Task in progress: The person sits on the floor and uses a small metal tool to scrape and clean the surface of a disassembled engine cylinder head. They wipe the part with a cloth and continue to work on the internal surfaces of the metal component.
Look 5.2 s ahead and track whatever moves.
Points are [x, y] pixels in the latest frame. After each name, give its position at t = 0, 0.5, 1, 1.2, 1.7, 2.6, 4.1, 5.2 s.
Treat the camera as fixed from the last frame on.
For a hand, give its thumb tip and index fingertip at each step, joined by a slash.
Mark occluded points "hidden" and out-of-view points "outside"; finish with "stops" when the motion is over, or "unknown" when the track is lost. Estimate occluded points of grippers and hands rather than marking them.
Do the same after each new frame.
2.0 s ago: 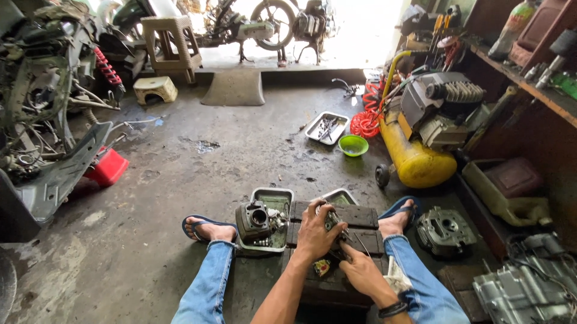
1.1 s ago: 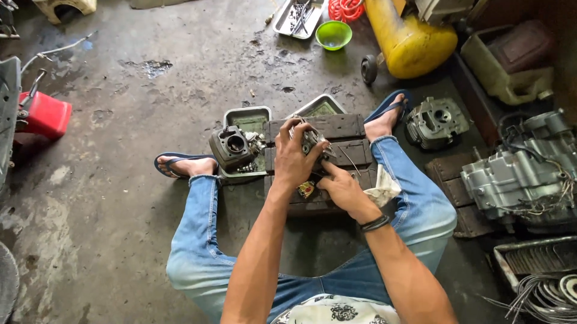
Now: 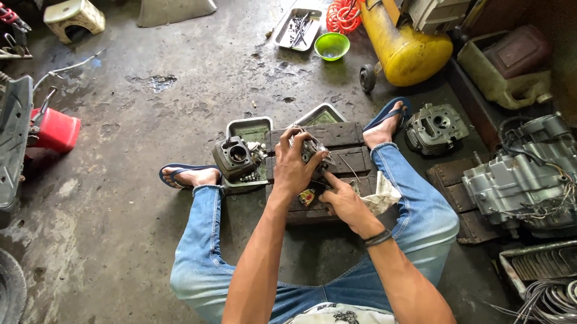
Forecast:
right hand: [323, 198]/[320, 174] [323, 191]/[316, 176] [325, 191]/[319, 177] [324, 184]/[319, 174] [331, 189]/[322, 177] [333, 183]/[325, 175] [324, 188]/[322, 172] [323, 186]/[321, 174]

